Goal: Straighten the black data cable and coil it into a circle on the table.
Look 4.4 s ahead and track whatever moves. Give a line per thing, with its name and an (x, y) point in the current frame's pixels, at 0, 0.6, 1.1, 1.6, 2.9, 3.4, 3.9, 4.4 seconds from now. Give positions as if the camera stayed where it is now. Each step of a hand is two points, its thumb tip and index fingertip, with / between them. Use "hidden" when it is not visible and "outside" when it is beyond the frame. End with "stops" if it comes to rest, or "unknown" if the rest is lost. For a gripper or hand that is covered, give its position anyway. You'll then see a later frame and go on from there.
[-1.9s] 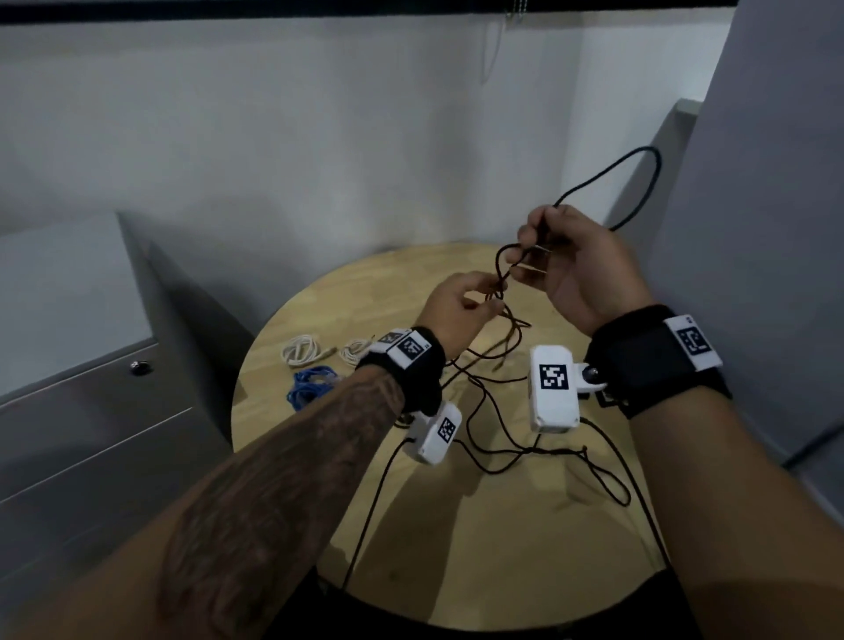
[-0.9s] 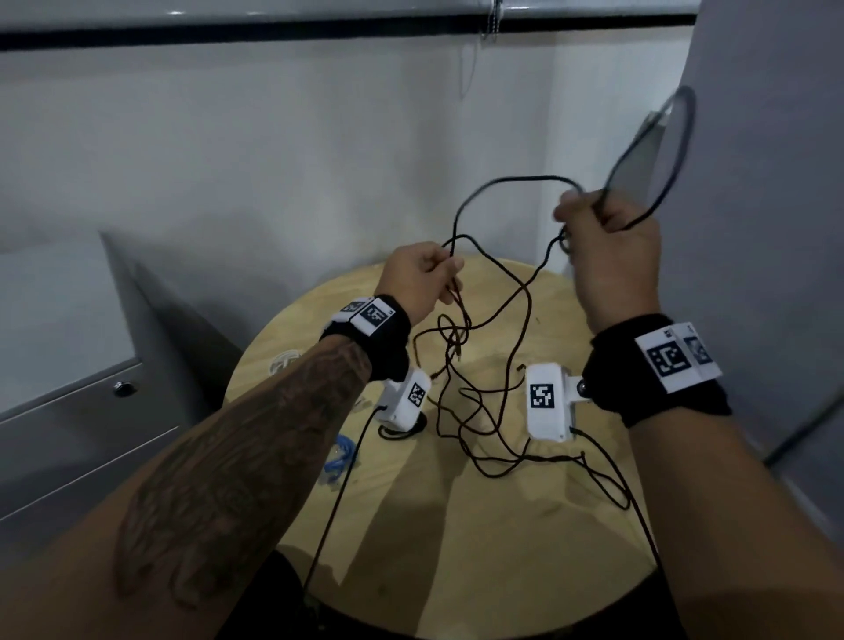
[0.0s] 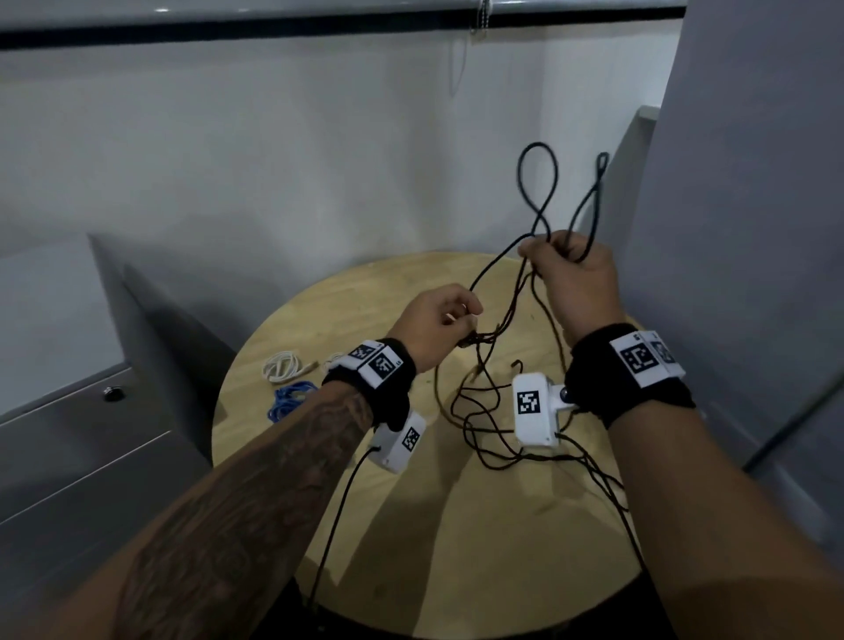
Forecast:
thick black data cable: (541, 227) (599, 182) (494, 226) (484, 279) (503, 264) (642, 191) (678, 209) (498, 291)
thin black cable with white charger: (488, 422) (483, 406) (473, 390) (471, 392) (487, 413) (498, 409) stops
left hand: (471, 318)/(477, 315) (417, 319)/(420, 318) (428, 296)/(423, 287) (458, 311)/(453, 308) (503, 325)/(492, 332) (450, 319)/(446, 353) (484, 314)/(457, 262) (489, 292)/(493, 295)
right hand: (524, 243)/(524, 257) (602, 192)/(585, 219) (487, 293)/(490, 277) (487, 286)/(485, 299) (492, 297)/(497, 299) (626, 210)/(621, 228) (635, 198)/(617, 225) (500, 313)/(508, 308)

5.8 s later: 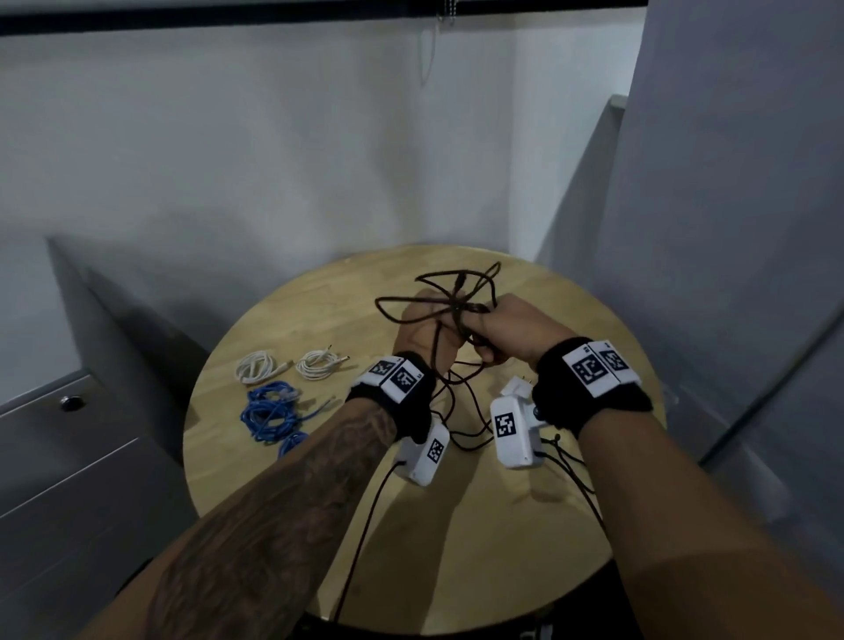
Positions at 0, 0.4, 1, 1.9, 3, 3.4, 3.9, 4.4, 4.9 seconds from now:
thick black data cable: (451, 298) (552, 221) (629, 211) (460, 278) (477, 362) (491, 296) (526, 358) (486, 392) (535, 388)
thin black cable with white charger: (468, 409) (471, 409) (468, 410) (454, 391) (432, 351) (432, 327) (444, 343) (362, 302) (362, 302)
left hand: (455, 310)/(465, 310) (428, 334)/(442, 329) (431, 309)/(439, 313) (411, 204)/(423, 202) (484, 411)/(489, 416) (447, 362)/(416, 334) (404, 337)/(423, 326) (393, 347)/(418, 346) (356, 324)/(368, 316)
right hand: (446, 319)/(469, 342) (561, 248)/(546, 239) (593, 187)/(601, 193) (458, 291)/(442, 272) (488, 369)/(486, 384) (495, 296)/(490, 308) (530, 354)/(536, 372) (452, 334)/(452, 295) (393, 392)/(385, 393)

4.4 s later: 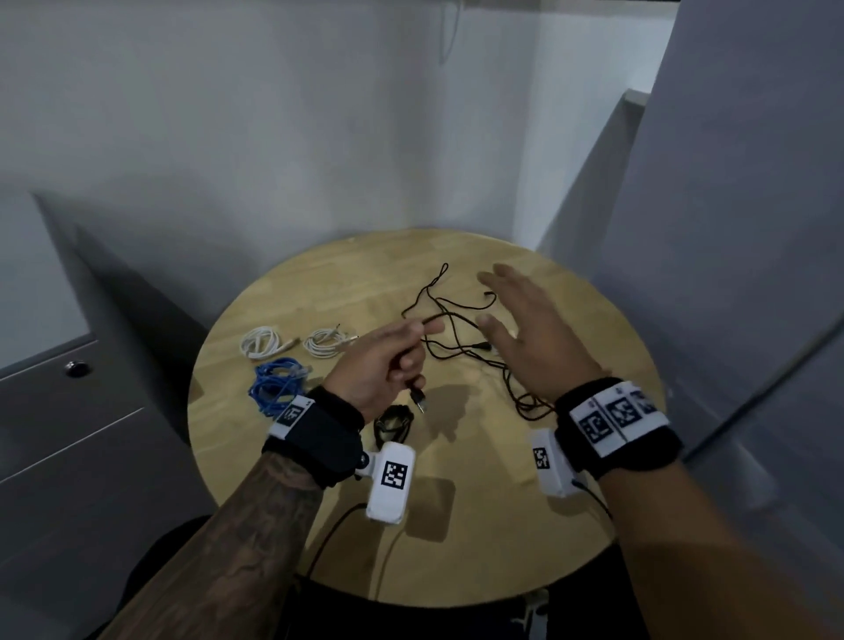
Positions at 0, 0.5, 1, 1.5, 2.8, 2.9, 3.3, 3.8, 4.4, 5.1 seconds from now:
thick black data cable: (508, 376) (556, 375) (424, 319) (533, 361) (447, 347) (445, 342) (393, 322) (448, 326) (392, 328) (411, 325)
left hand: (416, 327)/(440, 327) (378, 303)/(392, 294) (409, 320)/(425, 327) (381, 293)/(395, 283) (428, 312)/(446, 337) (436, 319)/(458, 344) (361, 286)/(374, 277) (433, 325)/(434, 357) (380, 300)/(394, 298) (392, 298)/(411, 289)
right hand: (478, 317)/(477, 279) (411, 373)/(401, 374) (432, 305)/(433, 319) (412, 352)/(402, 367) (465, 287)/(459, 300) (474, 286)/(468, 296) (414, 365)/(409, 378) (498, 272)/(491, 255) (428, 355)/(431, 373) (437, 341)/(437, 361)

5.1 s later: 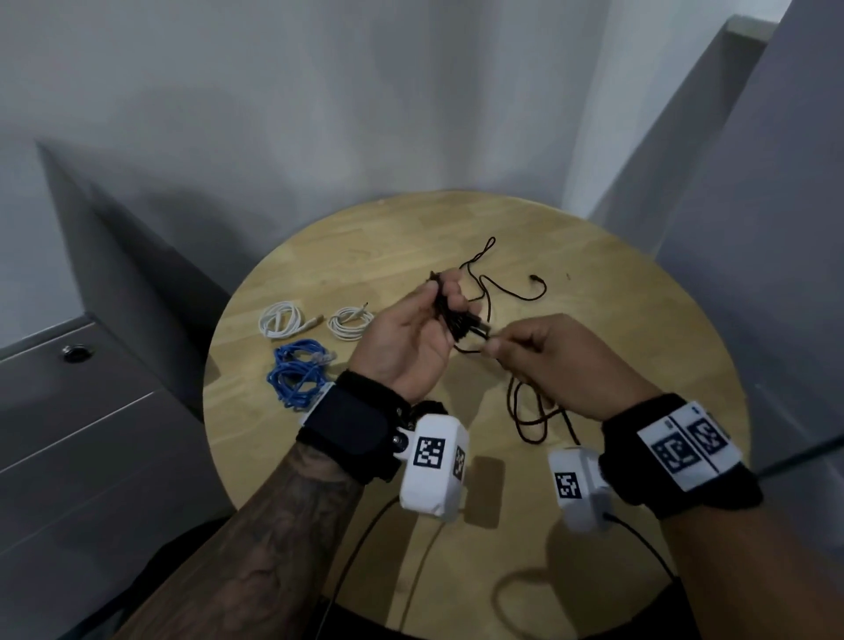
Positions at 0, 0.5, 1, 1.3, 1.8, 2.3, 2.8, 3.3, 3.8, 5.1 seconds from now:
thick black data cable: (458, 321) (498, 335) (447, 313) (450, 319) (497, 342) (472, 315) (499, 338) (426, 293) (486, 335) (427, 298)
left hand: (435, 287)/(459, 277) (489, 318)/(498, 344) (413, 274)/(434, 275) (441, 286)/(459, 289) (495, 341)/(486, 366) (467, 307)/(467, 330) (500, 323)/(501, 355) (396, 256)/(407, 253) (480, 317)/(485, 348) (403, 277)/(428, 274)
right hand: (488, 342)/(487, 366) (520, 320)/(532, 344) (509, 357)/(506, 367) (480, 391)/(499, 411) (574, 270)/(565, 281) (549, 331)/(577, 338) (551, 290)/(533, 298) (453, 371)/(470, 400) (527, 284)/(520, 301) (470, 339)/(449, 328)

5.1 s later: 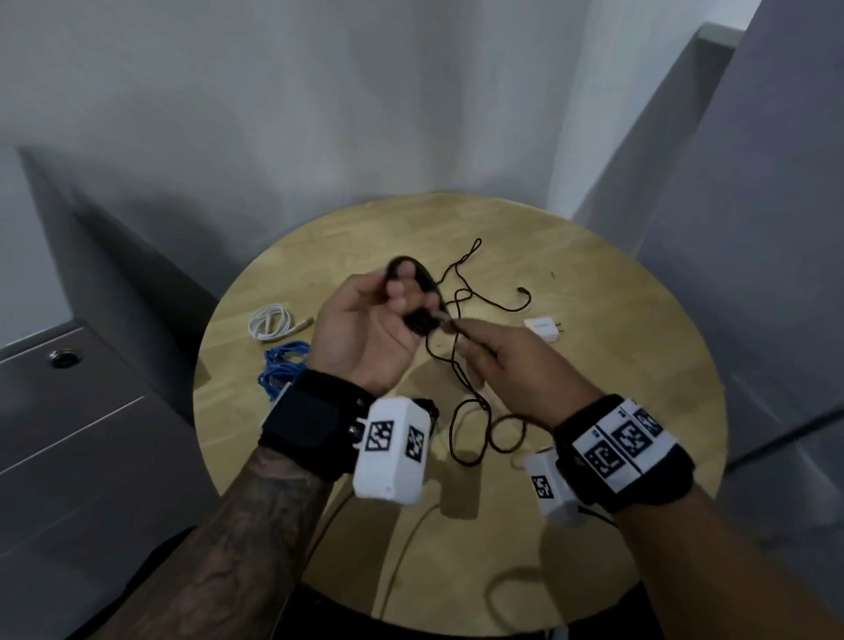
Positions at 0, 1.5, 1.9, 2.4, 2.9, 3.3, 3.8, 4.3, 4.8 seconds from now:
thick black data cable: (415, 297) (460, 325) (463, 324) (428, 315) (455, 320) (456, 310) (469, 329) (471, 333) (482, 351)
left hand: (391, 276)/(416, 273) (434, 282)/(459, 315) (441, 289)/(460, 317) (402, 277)/(413, 300) (429, 283)/(443, 313) (436, 285)/(453, 314) (459, 303)/(475, 318) (470, 313)/(476, 322) (487, 326)/(457, 339)
right hand: (458, 336)/(437, 326) (462, 352)/(489, 358) (470, 341)/(468, 340) (474, 349)/(464, 356) (492, 303)/(488, 303) (437, 331)/(460, 282) (477, 294)/(476, 312) (501, 279)/(478, 284) (524, 268)/(517, 289)

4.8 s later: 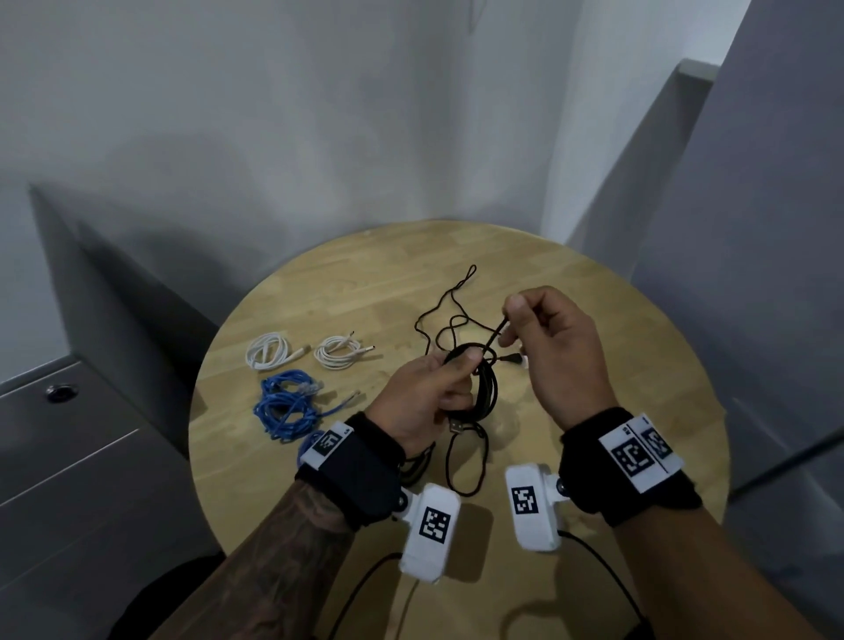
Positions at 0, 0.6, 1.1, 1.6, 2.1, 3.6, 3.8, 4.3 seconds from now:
thick black data cable: (475, 380) (471, 376) (456, 368) (454, 359) (454, 368) (481, 397) (475, 378) (397, 377)
left hand: (479, 355)/(450, 368) (461, 348)/(481, 359) (442, 333)/(463, 338) (441, 332)/(463, 334) (464, 358)/(467, 342) (486, 360)/(490, 375) (476, 358)/(477, 352) (402, 346)/(397, 351)
right hand: (513, 298)/(507, 318) (563, 272)/(567, 281) (477, 351)/(462, 347) (437, 356)/(448, 313) (471, 331)/(469, 338) (506, 320)/(490, 323) (511, 306)/(495, 307) (514, 361)/(512, 330)

